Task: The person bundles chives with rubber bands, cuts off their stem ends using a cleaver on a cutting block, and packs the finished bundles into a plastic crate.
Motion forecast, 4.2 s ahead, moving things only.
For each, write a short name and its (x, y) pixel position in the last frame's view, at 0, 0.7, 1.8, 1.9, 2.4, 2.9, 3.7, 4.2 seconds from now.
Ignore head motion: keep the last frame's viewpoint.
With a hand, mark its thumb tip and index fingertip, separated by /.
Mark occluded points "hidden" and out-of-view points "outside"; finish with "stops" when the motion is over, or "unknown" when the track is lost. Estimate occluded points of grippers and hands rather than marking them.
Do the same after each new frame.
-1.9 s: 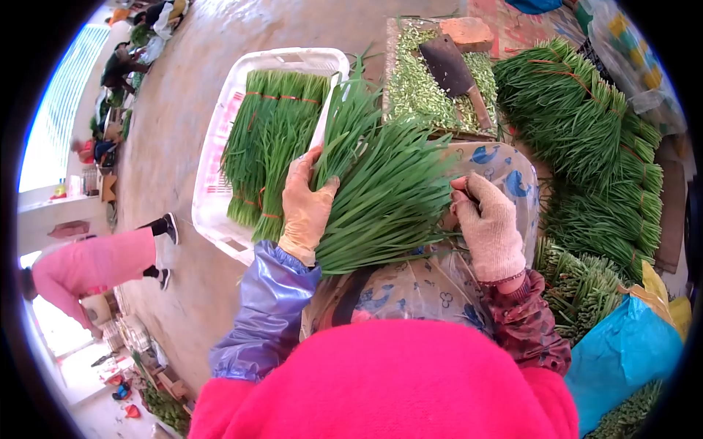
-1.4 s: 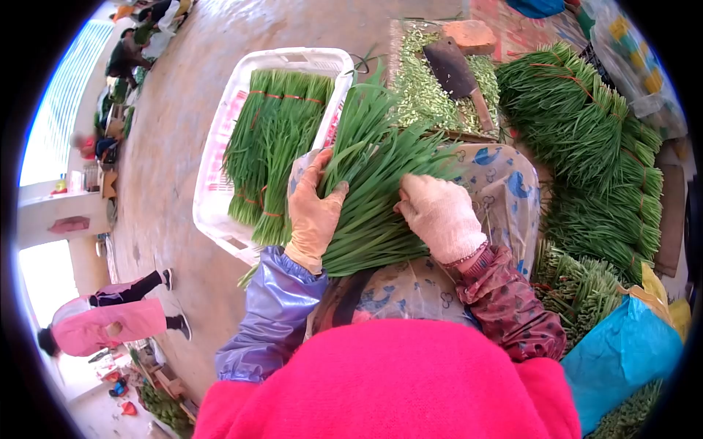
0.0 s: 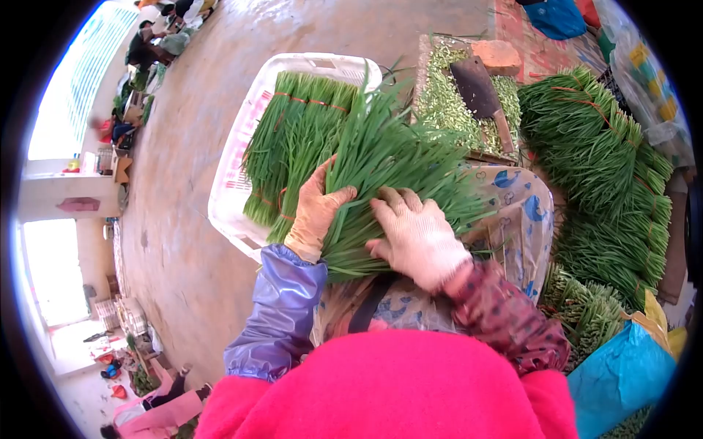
banded bundle of green chives: (357, 209) (355, 214) (356, 215) (356, 215) (358, 216) (358, 217) (371, 222) (365, 221)
left hand: (353, 188)/(341, 158) (352, 186)/(337, 160) (355, 186)/(346, 161) (355, 185)/(346, 161) (360, 189)/(349, 162) (348, 183)/(344, 162) (372, 203)/(348, 154) (367, 193)/(344, 153)
right hand: (374, 244)/(382, 213) (385, 246)/(391, 215) (402, 208)/(407, 189) (401, 206)/(405, 188) (393, 204)/(399, 194) (440, 178)/(444, 179) (416, 136)/(418, 125) (409, 201)/(409, 190)

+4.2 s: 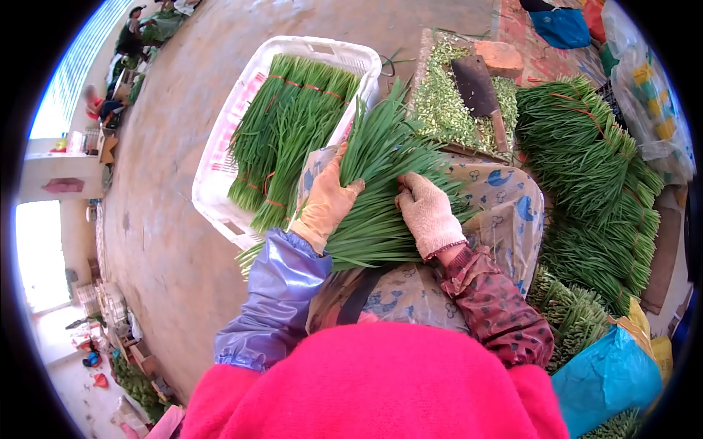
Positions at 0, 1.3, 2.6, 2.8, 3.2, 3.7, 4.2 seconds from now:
banded bundle of green chives: (357, 211) (358, 211) (352, 208) (340, 215) (345, 223) (343, 215) (345, 221)
left hand: (361, 182)/(340, 139) (363, 182)/(349, 147) (352, 188)/(351, 161) (344, 185)/(340, 162) (364, 198)/(356, 159) (356, 179)/(346, 144) (363, 187)/(350, 138)
right hand: (404, 193)/(404, 181) (391, 195)/(399, 188) (417, 221)/(423, 189) (382, 229)/(390, 192) (448, 198)/(463, 177) (364, 250)/(375, 222) (370, 243)/(378, 216)

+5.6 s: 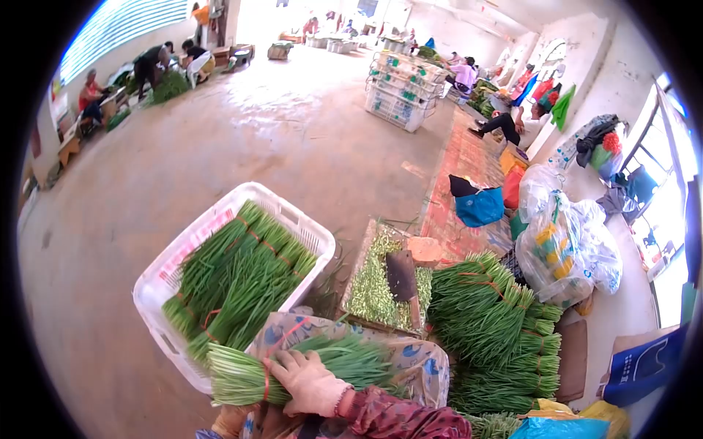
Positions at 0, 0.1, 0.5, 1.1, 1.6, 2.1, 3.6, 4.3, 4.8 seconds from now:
banded bundle of green chives: (305, 371) (304, 364) (312, 355) (329, 252) (364, 276) (351, 282) (331, 277) stops
cleaver with wooden handle: (403, 281) (403, 281) (403, 281) (403, 281) (407, 275) (400, 277) (409, 279) (396, 267) (389, 261)
left hand: (261, 387)/(251, 360) (271, 388)/(260, 356) (312, 395)/(313, 338) (346, 261)/(319, 205) (385, 296)/(387, 268) (374, 292)/(371, 282) (387, 290)/(376, 280) stops
right hand: (287, 403)/(266, 353) (290, 399)/(274, 349) (313, 388)/(324, 329) (364, 357)/(371, 331) (421, 319)/(429, 312) (416, 298)/(418, 294) (426, 300)/(430, 299) (410, 287)/(413, 290) (402, 288)/(399, 289)

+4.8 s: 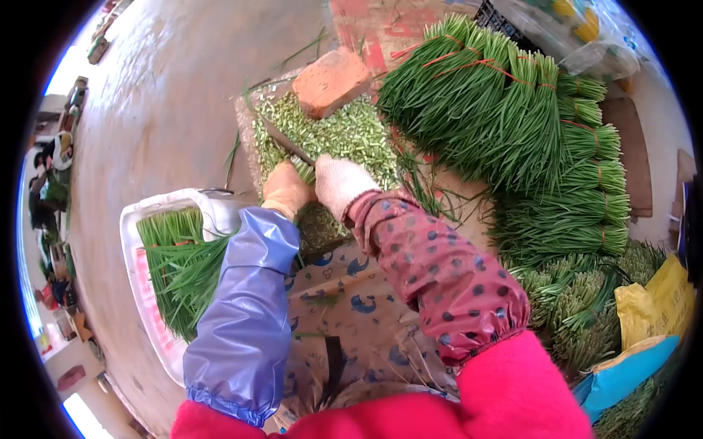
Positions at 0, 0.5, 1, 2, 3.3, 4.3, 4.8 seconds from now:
banded bundle of green chives: (236, 244) (250, 247) (247, 252) (233, 279) (240, 438) (213, 368) (219, 438)
cleaver with wooden handle: (290, 146) (332, 161) (340, 155) stops
left hand: (320, 188)/(296, 173) (302, 251)/(254, 186) (303, 255)/(263, 202) (289, 257)/(263, 211) outside/(183, 423) (175, 404)/(162, 368) outside/(190, 409)
right hand: (329, 180)/(330, 179) (361, 177)/(368, 165) (321, 189)/(321, 183) (352, 227)/(359, 222) outside (334, 421)/(314, 399) outside

